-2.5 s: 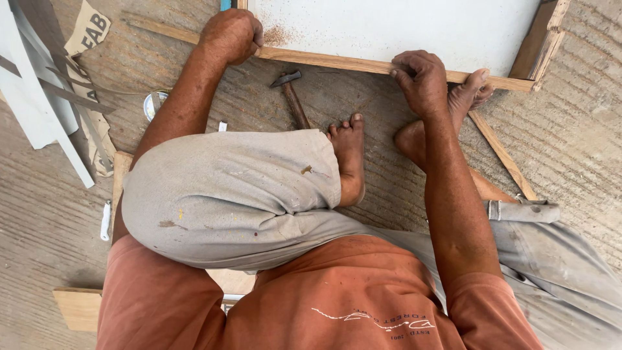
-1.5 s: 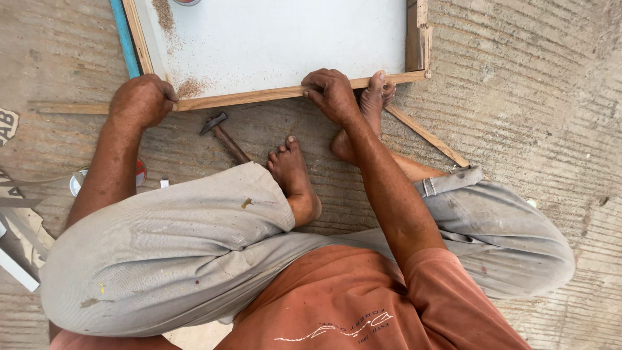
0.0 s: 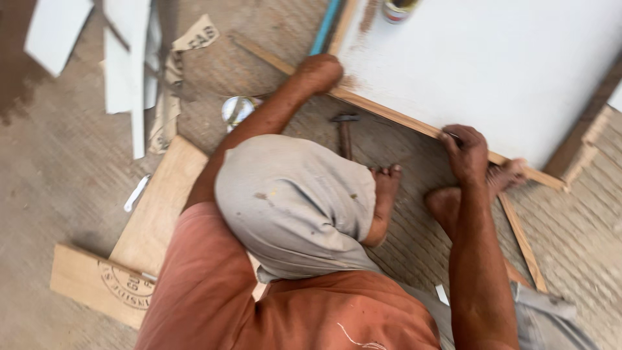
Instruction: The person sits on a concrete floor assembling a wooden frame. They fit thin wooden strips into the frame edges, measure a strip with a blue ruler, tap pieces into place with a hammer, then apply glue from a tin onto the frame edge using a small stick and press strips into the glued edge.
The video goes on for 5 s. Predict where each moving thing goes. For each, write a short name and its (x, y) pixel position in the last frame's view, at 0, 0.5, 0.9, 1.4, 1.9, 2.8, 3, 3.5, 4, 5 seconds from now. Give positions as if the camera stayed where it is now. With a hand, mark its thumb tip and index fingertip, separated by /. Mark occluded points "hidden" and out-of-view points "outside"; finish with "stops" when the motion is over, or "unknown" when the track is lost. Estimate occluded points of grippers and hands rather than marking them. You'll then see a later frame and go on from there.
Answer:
thin wooden edging strip: (442, 135) (443, 133) (429, 134) (427, 132) (431, 133) (434, 134) (435, 133) (434, 135) (434, 133) (419, 133)
left hand: (328, 81)/(330, 81) (331, 77)/(333, 79) (328, 91)/(333, 89) (327, 94)/(331, 90) (331, 89)/(331, 86) (333, 88)/(337, 84) (334, 87)/(337, 86) (336, 79)/(326, 62) (335, 79)/(321, 76) (317, 88)/(317, 66)
right hand: (441, 135)/(444, 130) (441, 136)/(445, 128) (433, 140)/(439, 129) (431, 139)/(438, 128) (434, 140)/(440, 129) (433, 143)/(439, 133) (434, 142)/(439, 133) (435, 144)/(440, 135) (436, 141)/(442, 133) (471, 146)/(480, 134)

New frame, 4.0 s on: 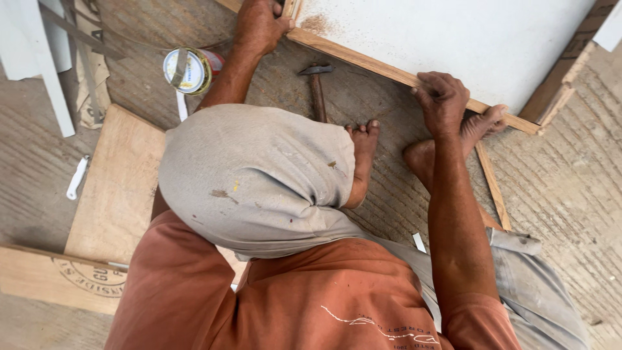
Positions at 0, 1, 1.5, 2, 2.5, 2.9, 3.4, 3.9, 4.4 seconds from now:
left hand: (298, 19)/(280, 14) (277, 31)/(274, 1) (264, 29)/(259, 1) (267, 29)/outside (285, 22)/outside (286, 26)/outside (285, 26)/outside (284, 22)/outside (278, 18)/outside
right hand: (411, 89)/(417, 79) (447, 92)/(457, 79) (536, 126)/(537, 123) (530, 126)/(534, 125) (536, 120)/(538, 124) (536, 123)/(538, 125) (536, 124)/(537, 125) (538, 125)/(538, 127) (541, 126)/(545, 126)

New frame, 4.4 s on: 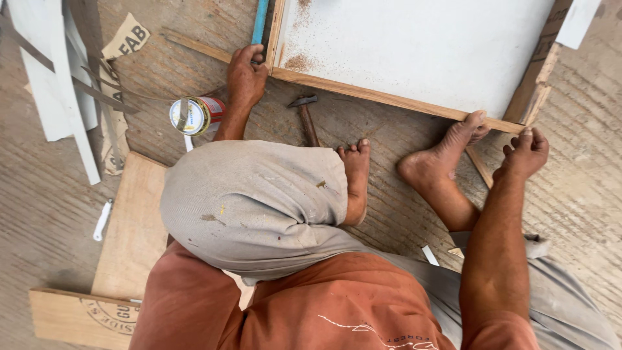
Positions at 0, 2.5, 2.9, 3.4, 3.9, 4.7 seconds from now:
thin wooden edging strip: (395, 100) (435, 58) stops
small open glue tin: hidden (376, 30) (393, 123) (383, 159) (430, 169) (417, 151)
flat glue spreader stick: hidden hidden (429, 123) hidden hidden (392, 128)
left hand: (266, 63)/(260, 43) (377, 66)/(384, 19) (393, 144)/(448, 103) (394, 163)/(402, 160) (433, 172)/(433, 167) (383, 117)/(380, 112)
right hand: (531, 125)/(536, 125) (358, 89)/(408, 26) (370, 140)/(409, 97) (364, 171)/(399, 132) (397, 181)/(443, 150) (395, 164)/(439, 134)

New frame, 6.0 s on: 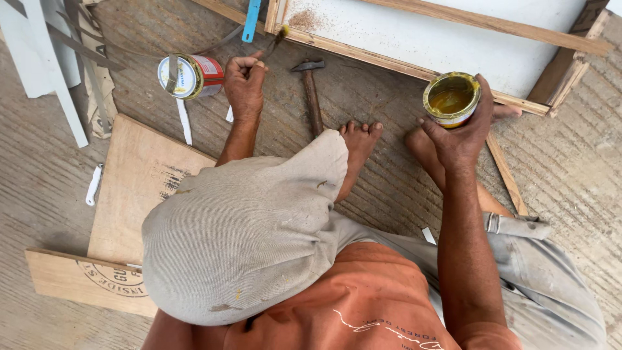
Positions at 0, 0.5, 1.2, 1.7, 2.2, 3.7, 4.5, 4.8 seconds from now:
small open glue tin: (452, 99) (442, 107) (437, 113) (441, 120) (449, 132) (449, 141) (440, 142) (437, 142)
flat glue spreader stick: (270, 48) (261, 48) (269, 46) (302, 62) (345, 74) (268, 44) (266, 51) (264, 48)
left hand: (260, 63)/(254, 62) (257, 63)/(252, 56) (260, 65)/(263, 52) (297, 75)/(300, 61) (337, 88)/(343, 71) (270, 55)/(266, 39) (266, 66)/(262, 53) (267, 61)/(261, 45)
right hand: (415, 122)/(477, 81) (409, 130)/(468, 89) (406, 131)/(458, 95) (413, 137)/(462, 103) (426, 146)/(468, 115) (422, 155)/(457, 128) (414, 156)/(460, 126) (411, 157)/(457, 126)

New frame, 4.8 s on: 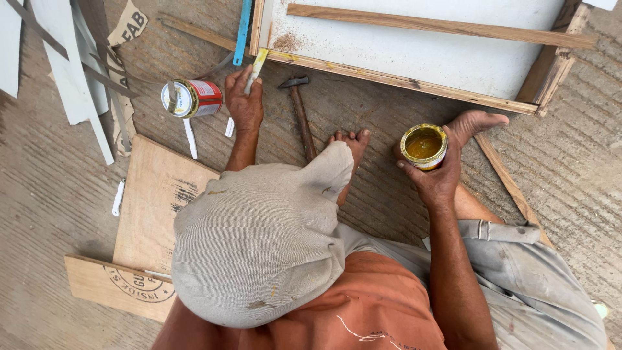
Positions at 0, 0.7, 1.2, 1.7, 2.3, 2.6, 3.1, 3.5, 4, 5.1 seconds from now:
flat glue spreader stick: (256, 70) (284, 73) (288, 70) (301, 74) (261, 65) (302, 73) (324, 77) (265, 62) (269, 61) (328, 78)
left hand: (259, 81)/(253, 68) (279, 86)/(276, 75) (288, 86)/(285, 77) (296, 86)/(288, 72) (265, 78)/(259, 69) (300, 89)/(297, 79) (318, 91)/(313, 76) (265, 72)/(262, 62) (271, 77)/(266, 65) (321, 94)/(320, 81)

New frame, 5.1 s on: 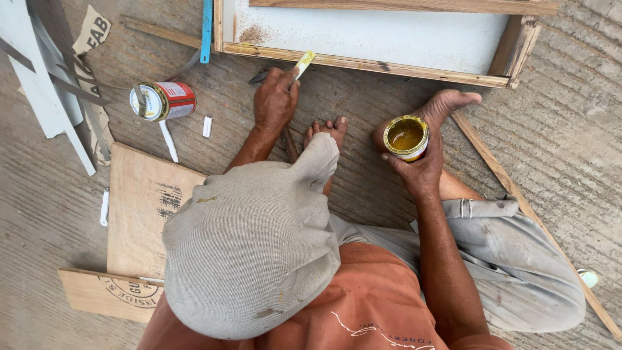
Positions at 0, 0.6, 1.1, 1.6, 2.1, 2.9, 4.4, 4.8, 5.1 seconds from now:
small open glue tin: (405, 138) (407, 138) (415, 141) (406, 142) (402, 131) (536, 139) (478, 165) stops
flat glue spreader stick: (301, 67) (312, 73) (396, 129) (391, 138) (373, 119) (357, 72) (447, 77) (415, 78) (384, 73)
left hand: (296, 84)/(293, 71) (311, 89)/(310, 76) (379, 116)/(380, 113) (385, 138)/(384, 135) (360, 114)/(361, 114) (341, 75)/(343, 74) (432, 81)/(432, 78) (396, 82)/(400, 77) (369, 82)/(370, 77)
right hand: (383, 157)/(418, 122) (384, 156)/(418, 121) (387, 160)/(434, 120) (389, 158)/(421, 121) (382, 144)/(414, 107) (496, 138)/(560, 132) (447, 169)/(508, 158) (446, 174)/(510, 167) (478, 173)/(530, 178)

